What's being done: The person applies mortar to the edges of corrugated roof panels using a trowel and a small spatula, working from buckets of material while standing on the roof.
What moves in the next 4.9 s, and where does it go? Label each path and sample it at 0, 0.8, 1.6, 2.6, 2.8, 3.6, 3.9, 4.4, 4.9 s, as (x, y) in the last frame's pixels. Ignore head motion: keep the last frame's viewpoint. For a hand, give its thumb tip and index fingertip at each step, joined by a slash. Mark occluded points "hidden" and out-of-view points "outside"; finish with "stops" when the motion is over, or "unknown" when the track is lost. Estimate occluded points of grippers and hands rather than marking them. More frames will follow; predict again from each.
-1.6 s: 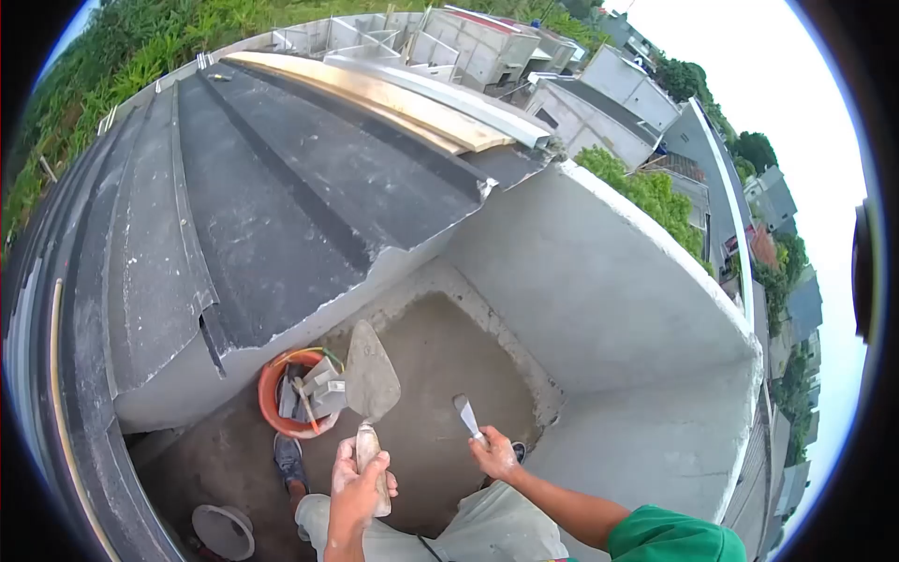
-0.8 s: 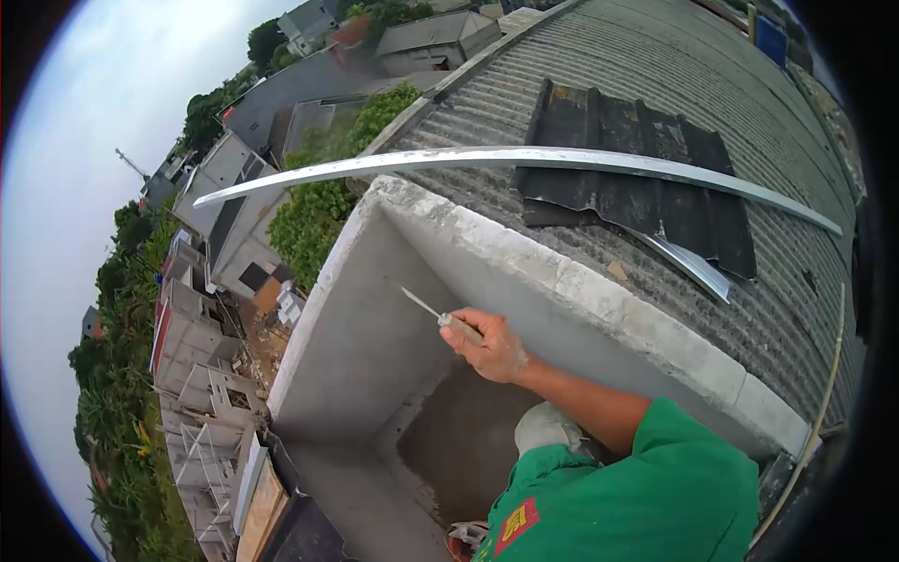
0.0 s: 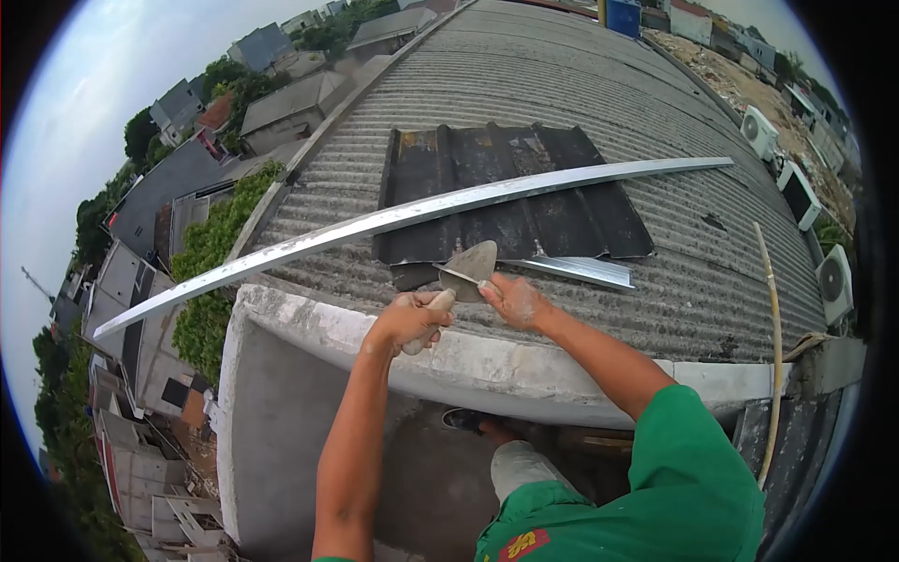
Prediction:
pointed trowel with wooden handle: (465, 274) (449, 272) (433, 243) (483, 215) (488, 222) (500, 248) (506, 259) (515, 272) (522, 278)
small metal spatula: (468, 278) (499, 254) (450, 266) (549, 235) (532, 281) (544, 273) (563, 251) (530, 280) (567, 256)
left hand: (451, 319)/(454, 309) (449, 321)/(448, 304) (451, 298)/(439, 272) (482, 281)/(480, 256) (484, 284)/(486, 260) (493, 303)/(485, 273) (495, 310)/(490, 282) (499, 317)/(498, 289) (502, 318)/(502, 292)
right hand: (483, 291)/(492, 287) (498, 271)/(511, 282) (460, 287)/(474, 299) (552, 260)/(558, 280) (542, 286)/(556, 300) (556, 275)/(567, 282) (569, 264)/(581, 270) (551, 279)/(563, 284) (581, 258)/(599, 274)

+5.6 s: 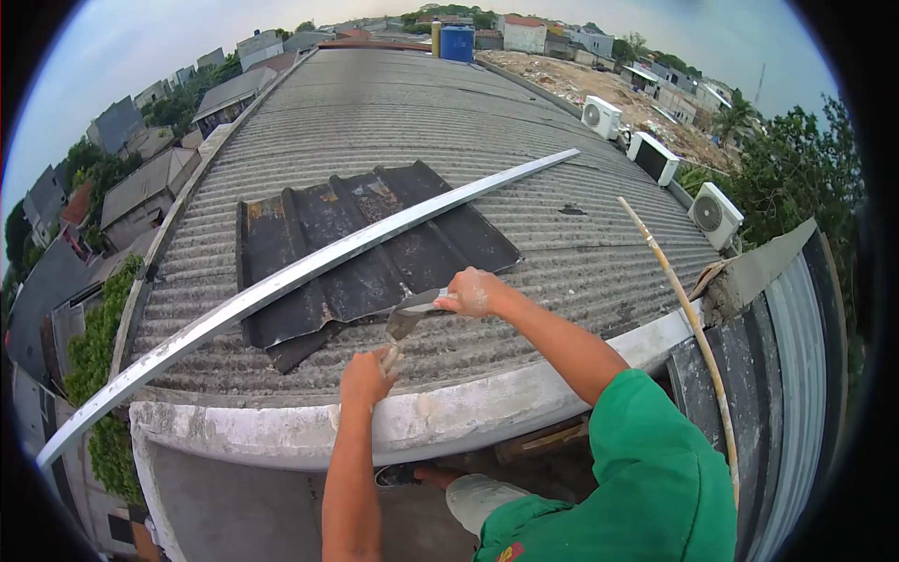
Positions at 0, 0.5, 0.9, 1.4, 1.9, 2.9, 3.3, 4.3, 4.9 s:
pointed trowel with wooden handle: (402, 327) (364, 340) (339, 348) (345, 351) (343, 357) (347, 558) outside outside outside
small metal spatula: (427, 298) (426, 307) (375, 323) (357, 347) (346, 356) (375, 325) outside hidden hidden
left hand: (397, 373)/(391, 344) (315, 390)/(326, 365) (304, 403)/(310, 381) (309, 397)/(316, 382) (300, 402)/(309, 385) outside outside outside outside
right hand: (439, 301)/(461, 301) (438, 320)/(452, 318) (396, 344)/(406, 346) (383, 375)/(394, 371) (387, 378)/(395, 376) (397, 349)/(395, 346) outside outside (509, 543)/(487, 538)

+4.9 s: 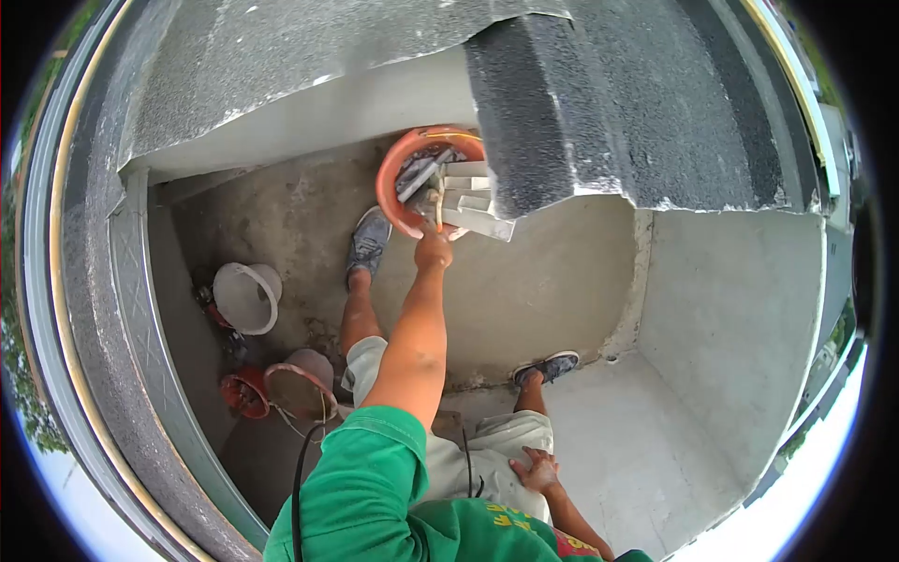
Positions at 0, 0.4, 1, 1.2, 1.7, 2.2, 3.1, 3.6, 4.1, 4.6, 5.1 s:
pointed trowel with wooden handle: (428, 204) (431, 223) stops
left hand: (442, 233)/(422, 220) (409, 280)/(388, 262) unknown
right hand: (509, 465)/(526, 447) (519, 481)/(541, 457) (579, 465)/(584, 441) (608, 434)/(614, 408) (701, 484)/(718, 458) outside outside outside outside outside outside

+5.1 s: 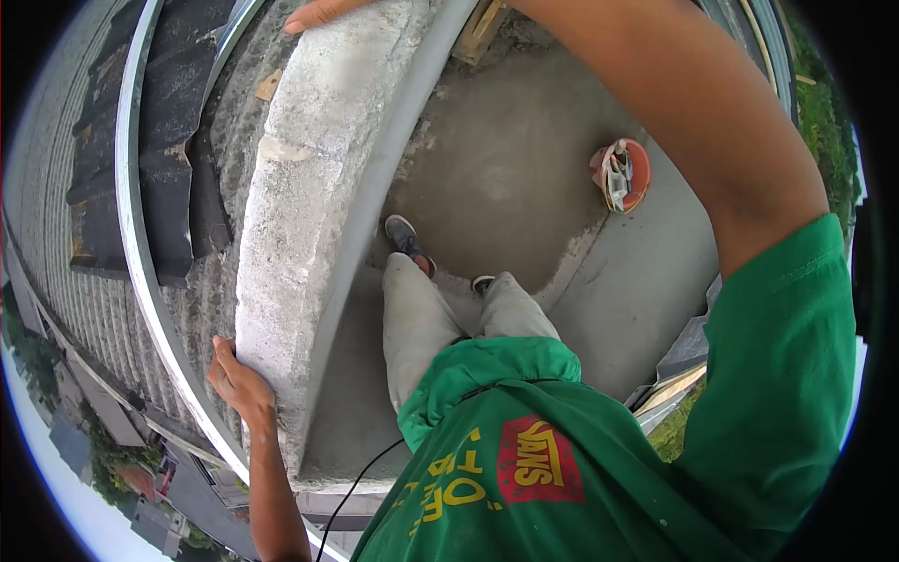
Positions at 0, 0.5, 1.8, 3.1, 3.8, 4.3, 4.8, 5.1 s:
mortar bucket with yellow handle: outside outside outside outside outside (604, 58) (613, 176) (640, 197)
right hand: (289, 52)/outside (296, 27)/outside (603, 287)/(596, 279) outside outside (645, 36)/(640, 43) (672, 165)/(665, 176) (716, 208)/(711, 220)

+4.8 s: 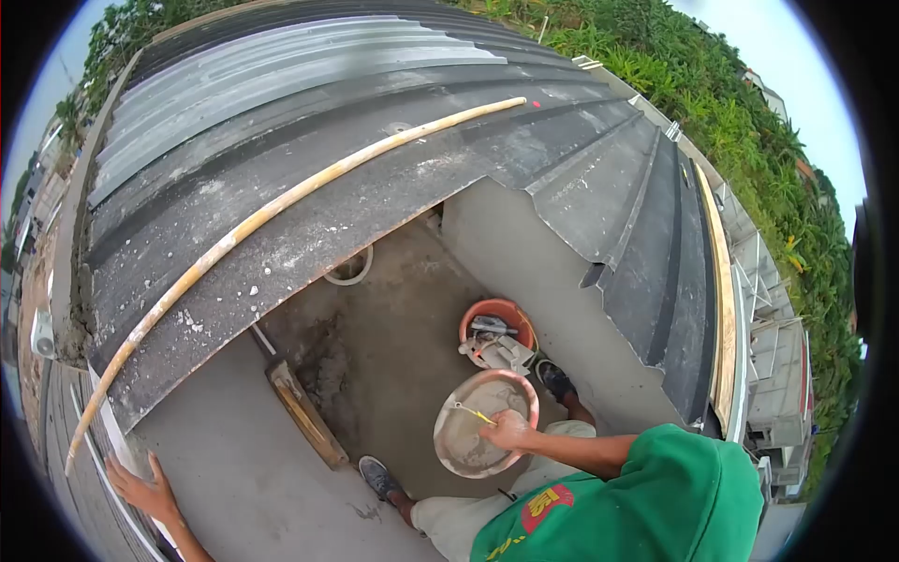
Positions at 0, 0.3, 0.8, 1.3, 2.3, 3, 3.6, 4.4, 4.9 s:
orange bucket of tools: (496, 337) (496, 337) (496, 337) (496, 337) (496, 337) (496, 337) (496, 337) (490, 357) (483, 383)
mortar bucket with yellow handle: (485, 423) (516, 425) (567, 396) (690, 327) (672, 271) (683, 260) (667, 264) stops
left hand: (139, 453)/(109, 451) (536, 428)/(537, 412) (684, 362)/(655, 390) (834, 243)/(825, 243) (769, 223)/(751, 221) (759, 244)/(758, 218) (483, 517)/(461, 516) unknown
right hand: (481, 432)/(491, 434) (536, 440)/(549, 440) (676, 413)/(681, 414) (831, 264)/(828, 278) (761, 231)/(761, 239) (754, 260)/(762, 232) (533, 370)/(535, 376) unknown

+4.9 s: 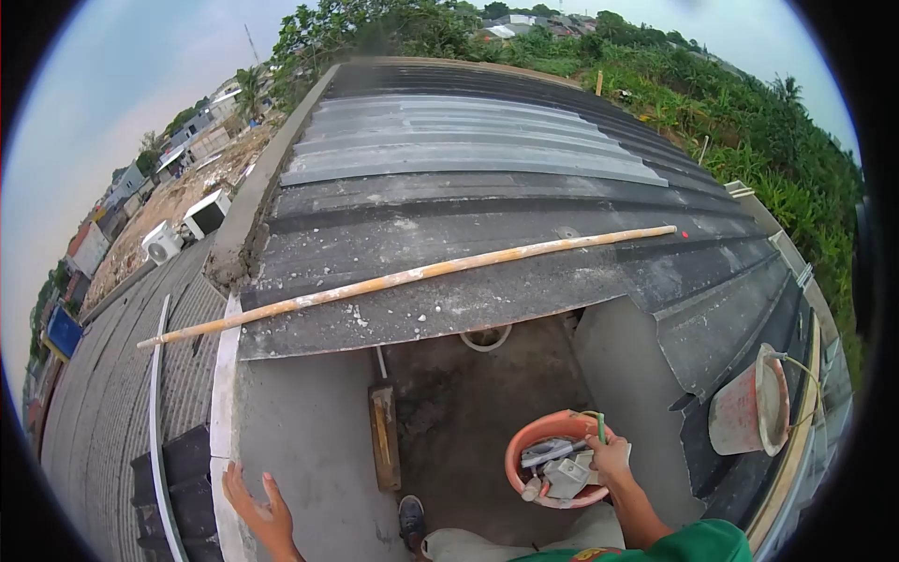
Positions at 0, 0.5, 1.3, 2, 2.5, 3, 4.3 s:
orange bucket of tools: (560, 459) (448, 330) (456, 117) (372, 130) (417, 97) (480, 95) (495, 101)
left hand: (274, 482)/(246, 470) (240, 427)/(202, 417) (244, 399)/(207, 396) (244, 404)/(206, 394) (263, 361)/(232, 361) (491, 159)/(485, 144) (499, 190)/(492, 187)
right hand: (589, 437)/(590, 442) (591, 104)/(581, 123) (447, 34)/(443, 41) (371, 63)/(369, 67) (391, 79)/(401, 86) (479, 116)/(490, 106) (592, 320)/(601, 334)

